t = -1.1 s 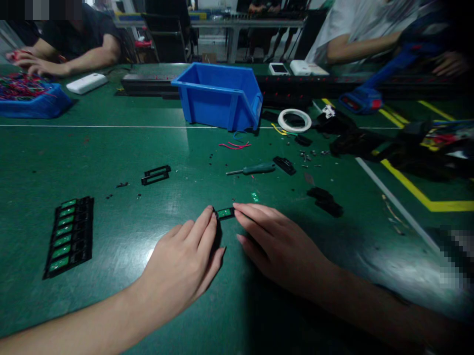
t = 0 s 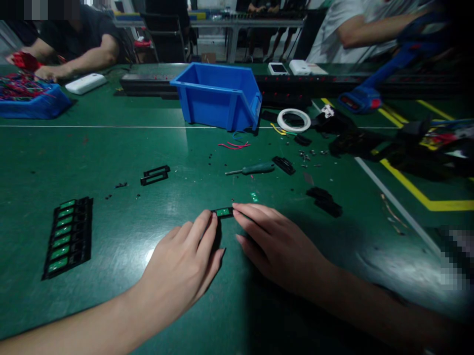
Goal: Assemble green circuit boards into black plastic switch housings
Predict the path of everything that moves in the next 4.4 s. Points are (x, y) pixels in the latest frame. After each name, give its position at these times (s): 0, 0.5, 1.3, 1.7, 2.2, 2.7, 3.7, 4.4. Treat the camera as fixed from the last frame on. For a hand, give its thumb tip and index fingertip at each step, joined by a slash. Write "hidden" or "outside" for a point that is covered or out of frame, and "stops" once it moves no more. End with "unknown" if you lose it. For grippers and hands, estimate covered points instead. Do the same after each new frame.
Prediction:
black switch housing with green circuit board: (224, 212) (223, 212) (221, 215) (203, 238) (67, 294) (48, 286) (53, 281) (53, 278)
left hand: (219, 250)/(218, 218) (220, 250)/(218, 217) (219, 255)/(217, 226) (197, 280)/(199, 252) (46, 353)/(54, 304) (21, 349)/(32, 300) (31, 338)/(37, 290) (33, 330)/(38, 285)
right hand: (241, 238)/(232, 217) (241, 236)/(231, 215) (239, 241)/(227, 221) (220, 276)/(207, 251) outside/(68, 316) outside/(55, 289) (45, 350)/(51, 288) (44, 348)/(53, 285)

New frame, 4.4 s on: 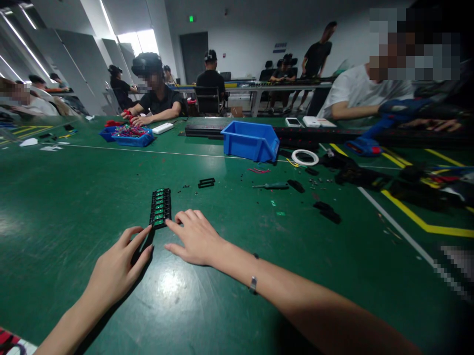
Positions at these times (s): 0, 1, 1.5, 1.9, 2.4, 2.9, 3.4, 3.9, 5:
black plastic switch housing: (331, 215) (331, 215) (331, 215) (331, 215) (331, 215) (331, 215) (331, 215) (329, 223) (248, 224)
left hand: (150, 247)/(152, 227) (150, 247)/(151, 228) (150, 252)/(156, 232) (151, 249)/(156, 230) (151, 247)/(156, 228) (153, 246)/(157, 226) (153, 254)/(160, 241) (249, 258)/(250, 261) (248, 223)/(250, 221)
right hand: (165, 249)/(167, 223) (164, 248)/(167, 222) (165, 248)/(169, 230) (165, 248)/(168, 231) (165, 247)/(168, 230) (165, 247)/(168, 228) (184, 220)/(188, 214) (310, 215)/(308, 208) (281, 211)/(278, 205)

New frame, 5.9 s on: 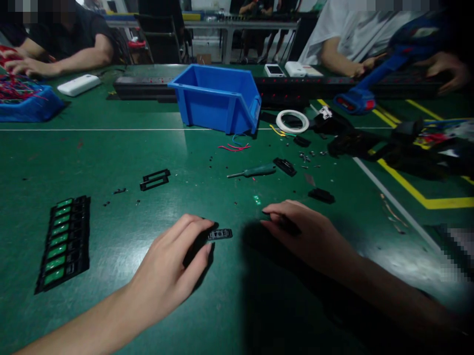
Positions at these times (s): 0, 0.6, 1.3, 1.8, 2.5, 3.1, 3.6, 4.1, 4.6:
black plastic switch housing: (218, 235) (221, 233) (223, 236) (224, 237) (225, 236) (236, 251) (233, 246) (233, 256) (231, 247)
small green circuit board: (261, 216) (261, 218) (270, 216) (274, 212) (274, 208) (271, 209) (269, 209) (268, 210) (268, 215)
left hand: (209, 249)/(217, 229) (210, 251)/(219, 232) (211, 252)/(219, 234) (211, 253)/(220, 235) (211, 252)/(221, 234) (214, 291)/(243, 278) (219, 283)/(242, 256) (215, 278)/(227, 268) (217, 283)/(236, 257)
right hand: (267, 223)/(265, 218) (272, 221)/(266, 219) (279, 226)/(267, 213) (284, 219)/(274, 207) (283, 217)/(274, 204) (280, 216)/(272, 204) (278, 217)/(270, 208) (278, 217)/(268, 209) (278, 218)/(267, 215)

